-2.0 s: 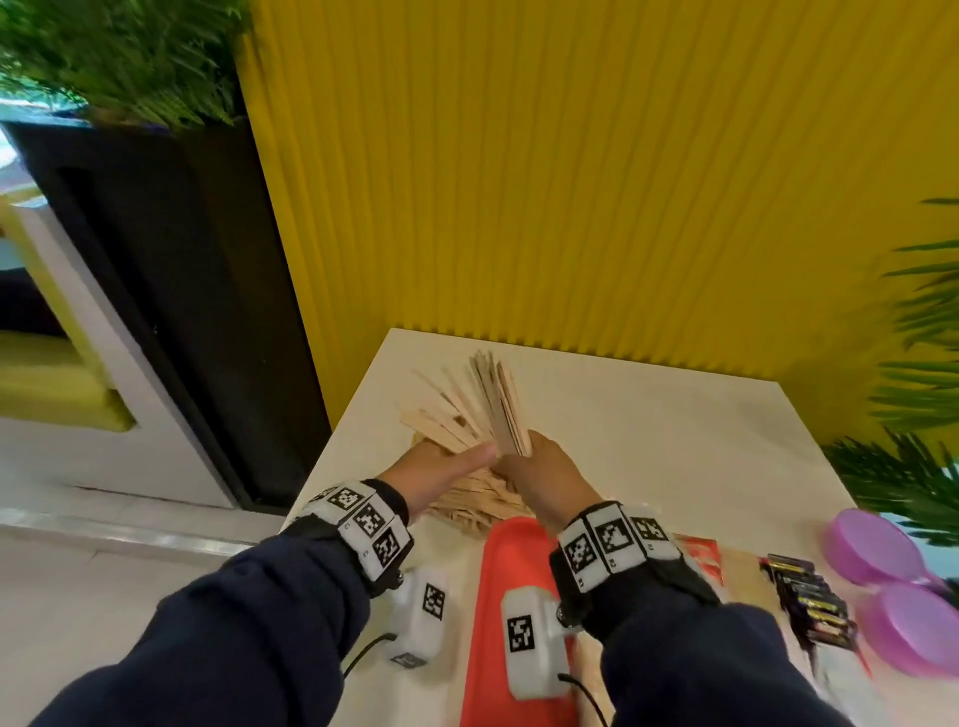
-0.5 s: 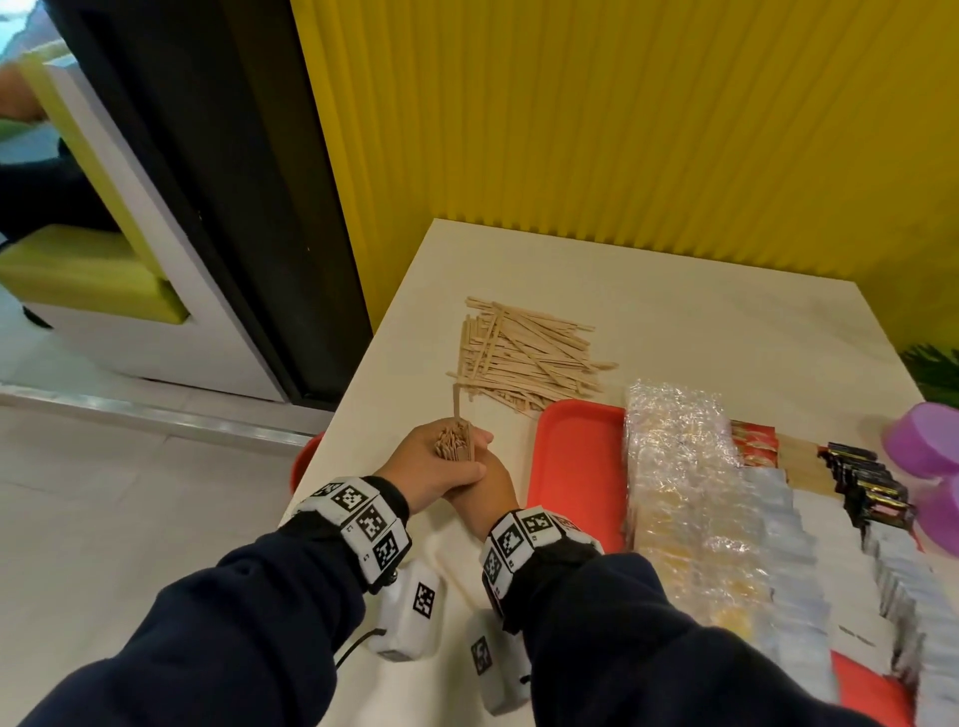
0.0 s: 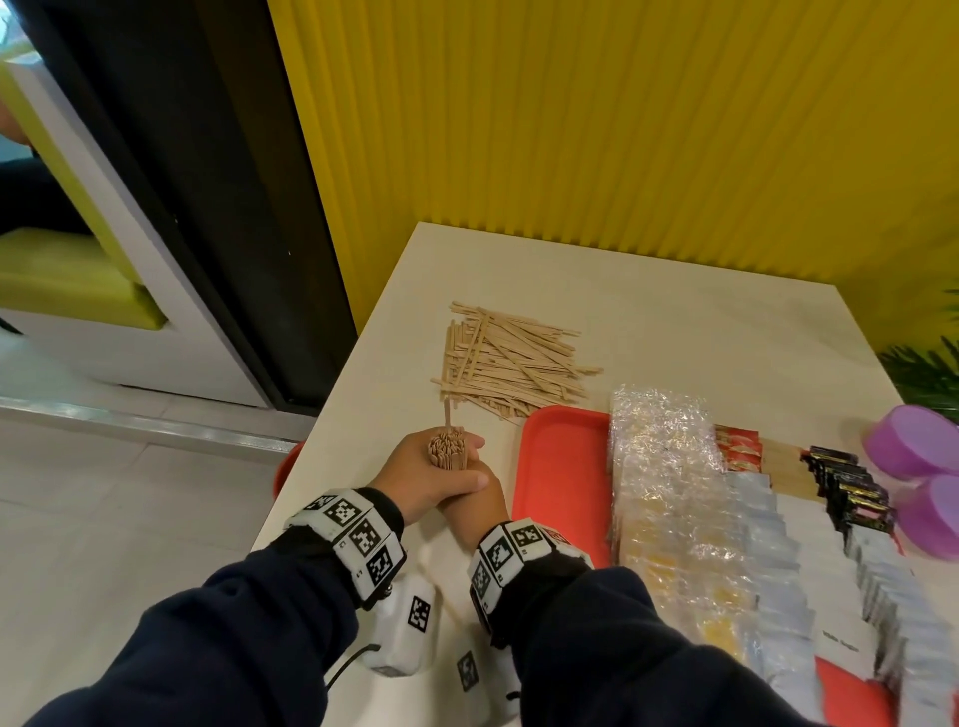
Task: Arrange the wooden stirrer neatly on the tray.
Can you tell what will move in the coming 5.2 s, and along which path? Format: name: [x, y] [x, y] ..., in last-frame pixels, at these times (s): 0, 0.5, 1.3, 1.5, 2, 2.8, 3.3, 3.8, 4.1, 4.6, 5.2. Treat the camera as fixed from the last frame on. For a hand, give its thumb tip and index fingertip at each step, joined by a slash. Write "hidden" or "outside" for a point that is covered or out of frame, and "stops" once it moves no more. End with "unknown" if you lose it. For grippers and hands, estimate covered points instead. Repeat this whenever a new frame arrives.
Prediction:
bundle of wooden stirrers: [447, 450] [447, 433] [566, 536] [549, 557] [536, 572] [541, 589] [549, 592] stops
left hand: [483, 478]/[478, 458] [485, 436]/[484, 435] [569, 504]/[558, 443] [564, 538]/[559, 477] [547, 536]/[559, 490] [567, 531]/[588, 520] [581, 515]/[587, 519] [587, 523]/[584, 532] [578, 523]/[586, 537] [573, 506]/[569, 523] [549, 476]/[550, 478]

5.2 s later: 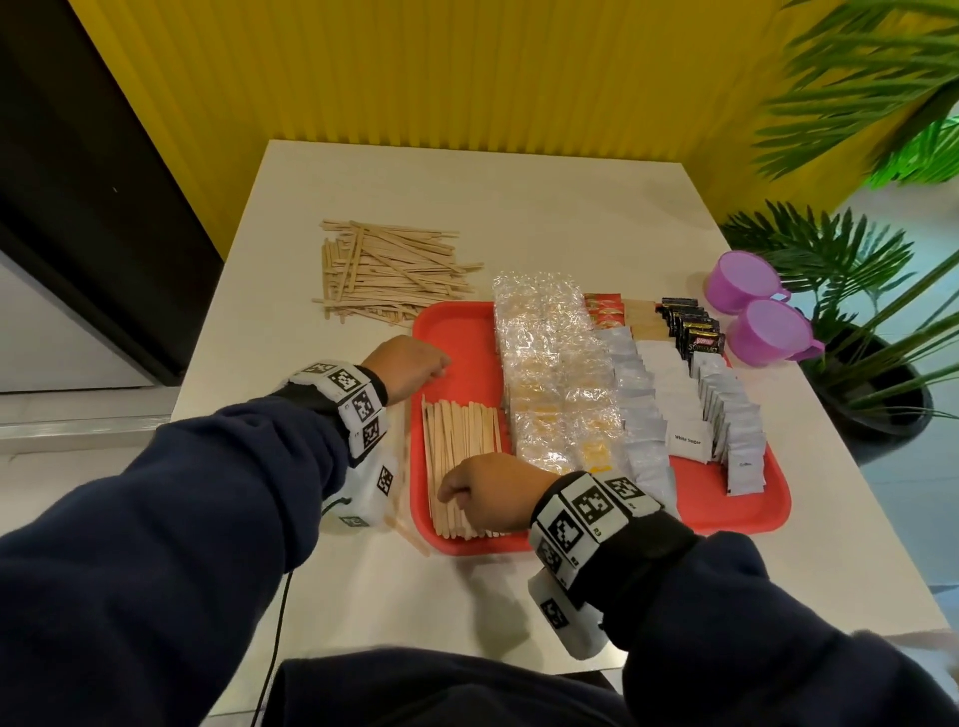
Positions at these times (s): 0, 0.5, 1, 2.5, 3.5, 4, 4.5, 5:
bundle of wooden stirrers: [460, 462] [458, 433] stops
bundle of wooden stirrers: hidden hidden hidden hidden hidden hidden [394, 285] [400, 232]
single wooden stirrer: [406, 535] [406, 535] hidden [337, 353] [312, 358] [316, 365] stops
left hand: [439, 361]/[443, 365] [327, 463]/[331, 431] [331, 424]/[309, 413] [326, 379]/[325, 388] [333, 374]/[338, 373] stops
right hand: [472, 493]/[438, 496] [375, 492]/[385, 450] [365, 431]/[370, 420] [334, 368]/[339, 359] [341, 280]/[383, 220] [382, 287]/[403, 271] [402, 278]/[406, 267] [408, 239]/[409, 238]

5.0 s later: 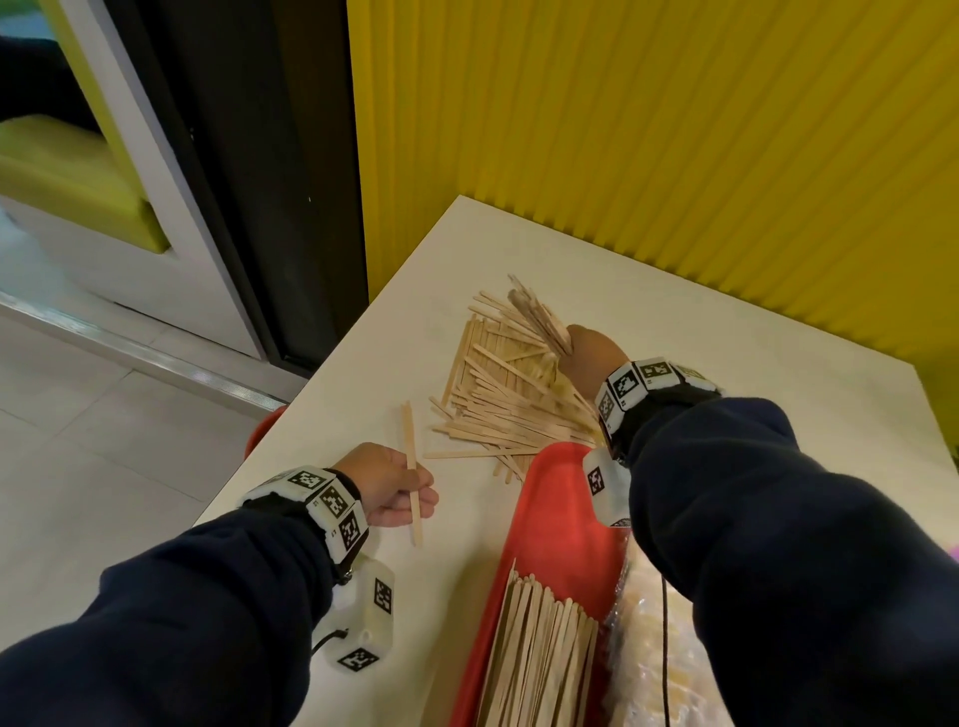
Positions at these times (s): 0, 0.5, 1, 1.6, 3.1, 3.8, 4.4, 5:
bundle of wooden stirrers: [557, 342] [654, 303] [598, 419] [513, 456] [438, 468] [432, 496] stops
single wooden stirrer: [412, 474] [412, 472] [422, 444] hidden hidden hidden hidden hidden
left hand: [425, 476]/[431, 483] [426, 476]/[430, 483] [413, 469]/[433, 484] [488, 557]/[494, 527] [428, 528]/[447, 527] [421, 492]/[438, 519] [431, 528]/[451, 515] [432, 522]/[443, 531]
right hand: [564, 353]/[564, 349] [645, 298]/[643, 281] [593, 398]/[594, 382] [501, 457]/[494, 450] [391, 499]/[395, 478] [390, 504]/[390, 497] [387, 510]/[391, 498] [389, 501]/[395, 502]

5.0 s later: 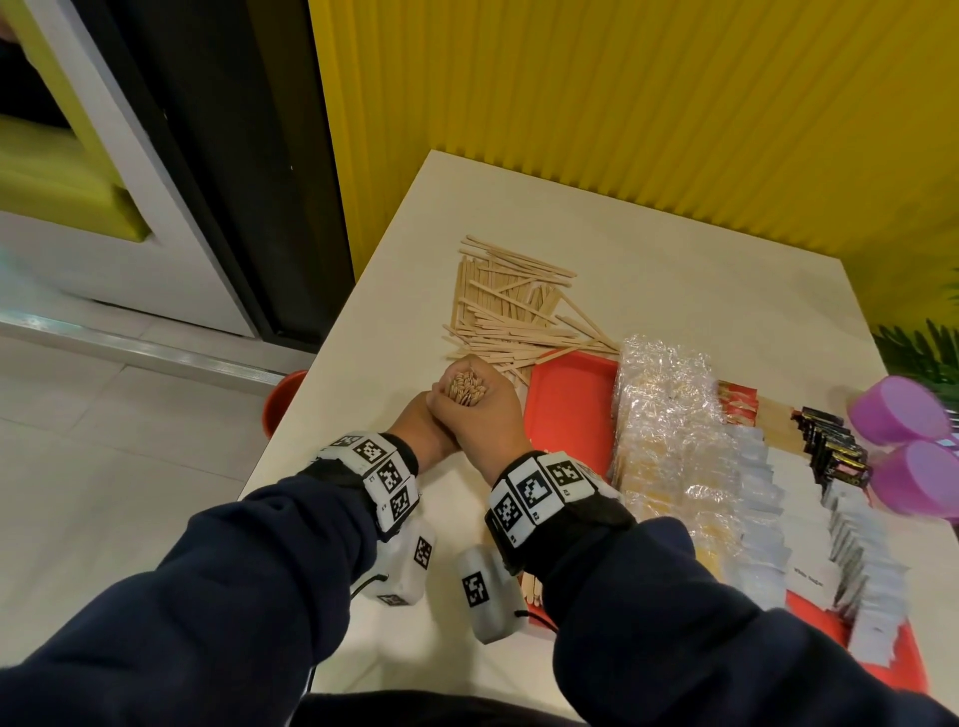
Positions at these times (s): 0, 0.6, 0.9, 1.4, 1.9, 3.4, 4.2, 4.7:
bundle of wooden stirrers: [532, 588] [532, 588] [532, 588] [532, 588] [532, 588] [544, 542] [541, 522] [541, 522]
bundle of wooden stirrers: [466, 390] [469, 392] [480, 394] [575, 439] [576, 519] [561, 540] [570, 533] [570, 533]
left hand: [463, 417]/[476, 415] [471, 426]/[476, 398] [478, 416]/[498, 411] [589, 510]/[597, 496] [550, 497]/[557, 472] [539, 519]/[546, 459] [547, 533]/[530, 500] [529, 520]/[521, 493]
right hand: [431, 397]/[440, 390] [439, 399]/[452, 400] [441, 405]/[453, 394] [547, 437]/[542, 452] [560, 500]/[564, 512] [551, 456]/[551, 455] [583, 449]/[578, 440] [595, 539]/[585, 519]

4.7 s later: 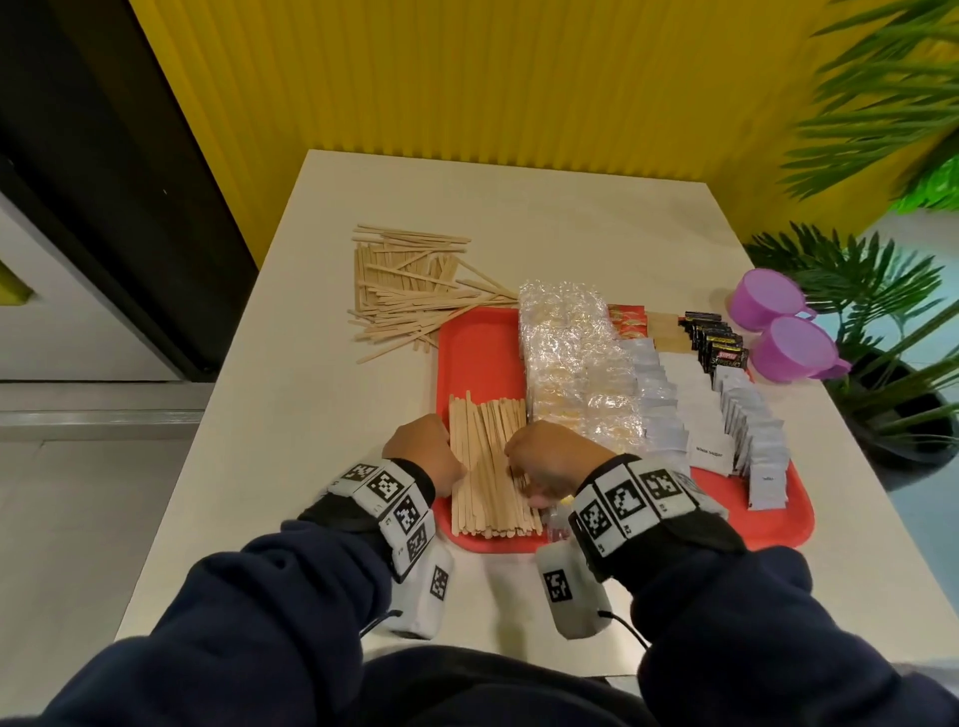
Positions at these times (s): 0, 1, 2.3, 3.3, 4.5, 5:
left hand: [457, 465]/[447, 444] [478, 440]/[479, 374] [445, 411]/[441, 381] [404, 342]/[398, 277] [409, 307]/[405, 300] [415, 306]/[418, 292]
right hand: [517, 464]/[509, 452] [502, 454]/[481, 456] [498, 391]/[486, 391] [477, 278]/[475, 275] [423, 329]/[447, 289] [442, 299]/[442, 299]

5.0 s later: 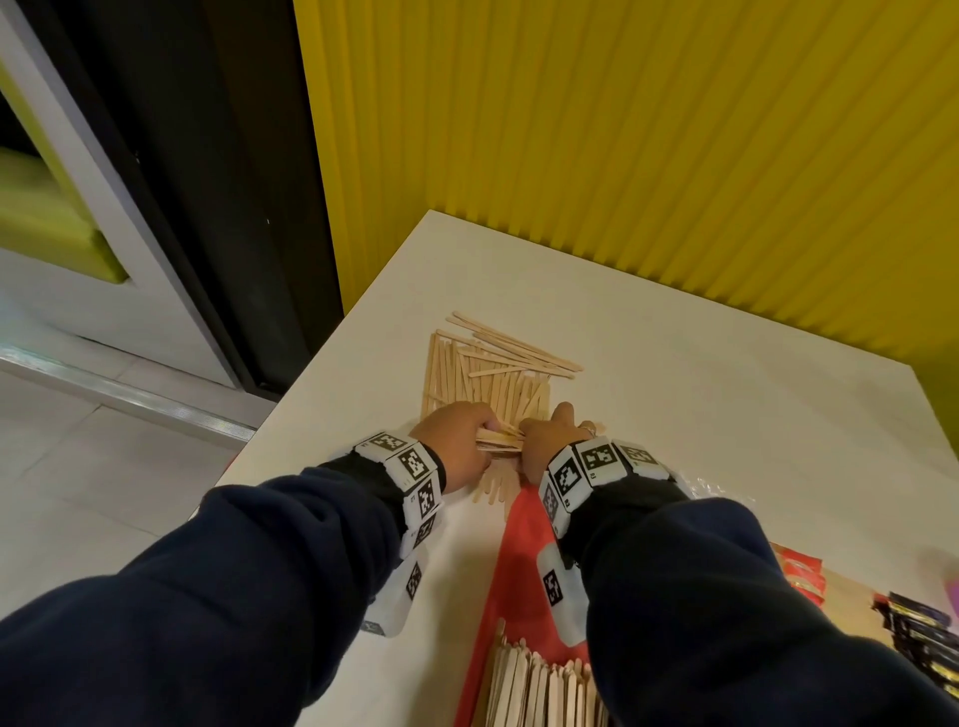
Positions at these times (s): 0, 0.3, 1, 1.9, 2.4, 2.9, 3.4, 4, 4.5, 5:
bundle of wooden stirrers: [502, 438] [499, 422] [580, 323] [714, 475] [663, 483] [473, 444] [422, 428] [427, 471] [435, 490] [431, 508]
left hand: [489, 451]/[499, 430] [471, 438]/[471, 394] [471, 393]/[442, 334] [590, 555]/[595, 589] [557, 637]/[563, 584] [415, 584]/[443, 471] [454, 462]/[471, 449] [444, 494]/[484, 440] [459, 510]/[490, 463] [499, 490]/[476, 460]
right hand: [526, 448]/[526, 441] [541, 429]/[542, 420] [573, 341]/[577, 350] [655, 432]/[665, 400] [637, 412]/[630, 435] [418, 442]/[424, 454] [420, 431]/[411, 443] [431, 483]/[419, 489] [424, 492]/[443, 482] [388, 503]/[407, 476]

